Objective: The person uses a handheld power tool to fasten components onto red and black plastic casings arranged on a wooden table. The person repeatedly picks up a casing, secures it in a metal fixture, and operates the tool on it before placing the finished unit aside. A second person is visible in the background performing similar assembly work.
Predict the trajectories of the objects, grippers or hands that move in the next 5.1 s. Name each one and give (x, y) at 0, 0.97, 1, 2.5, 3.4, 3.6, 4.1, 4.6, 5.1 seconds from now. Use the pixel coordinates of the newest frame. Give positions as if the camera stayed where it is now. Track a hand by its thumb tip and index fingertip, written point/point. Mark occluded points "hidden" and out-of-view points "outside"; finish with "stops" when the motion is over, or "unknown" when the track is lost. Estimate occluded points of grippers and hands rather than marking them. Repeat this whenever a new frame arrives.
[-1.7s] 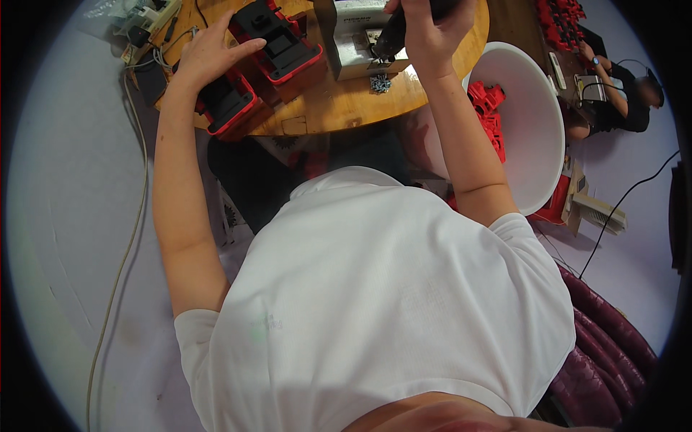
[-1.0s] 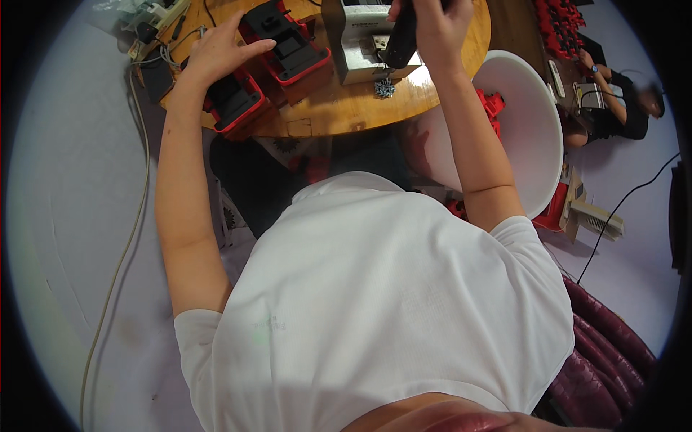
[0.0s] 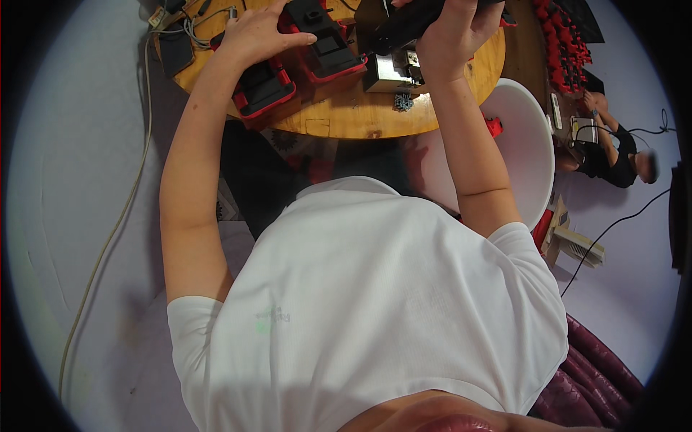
black electric screwdriver: (416, 19) (421, 20) (421, 20) (459, 60) (353, 45) (336, 45) (442, 46) (458, 60) (337, 63)
left hand: (307, 42)/outside (306, 41)/outside (306, 41)/outside (267, 29)/(243, 10) (267, 30)/(247, 12) (269, 29)/(245, 12) (264, 30)/(243, 12) (264, 29)/(243, 12) (270, 25)/(247, 14)
right hand: outside outside outside (477, 38)/(498, 21) outside outside outside (481, 38)/(494, 24) outside

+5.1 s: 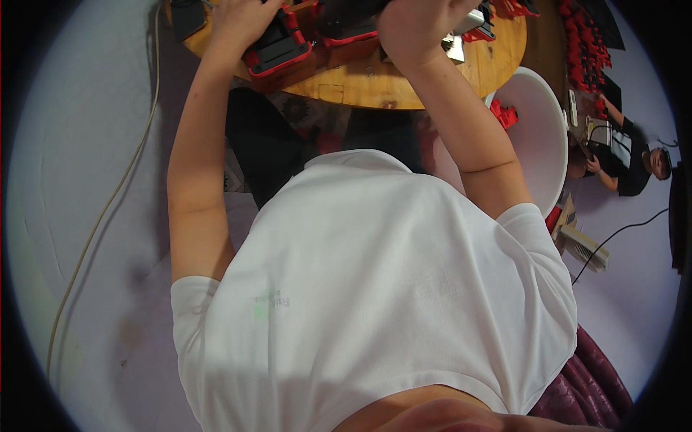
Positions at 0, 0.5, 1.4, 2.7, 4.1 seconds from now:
black electric screwdriver: (359, 11) (314, 11) (487, 21) (277, 0) (516, 24)
right hand: outside outside outside outside (514, 4)/outside

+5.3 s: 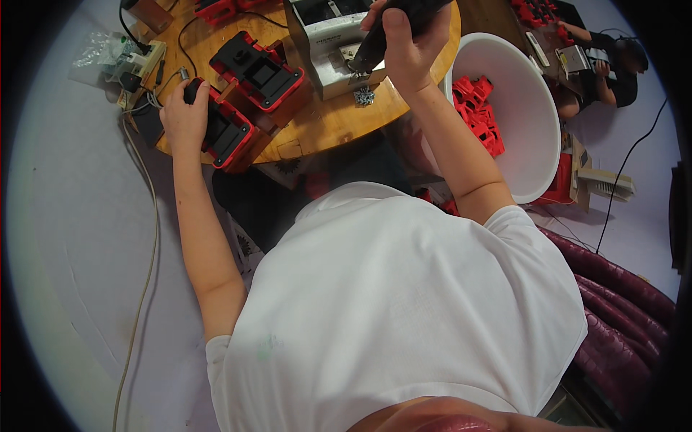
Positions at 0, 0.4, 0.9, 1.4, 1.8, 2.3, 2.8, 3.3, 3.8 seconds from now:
black electric screwdriver: (389, 27) (379, 28) (234, 4) (227, 12) (232, 17) (374, 30) (373, 32) (369, 33) (211, 38)
left hand: (205, 82)/(186, 81) (208, 82)/(186, 70) (216, 81)/(214, 57) (218, 84)/(218, 59) (217, 81)/(218, 57) (211, 83)/(211, 59) (210, 83)/(211, 61) (210, 83)/(211, 59) (215, 81)/(198, 66)
right hand: (391, 8)/outside outside outside outside outside outside (377, 4)/outside (367, 6)/outside outside

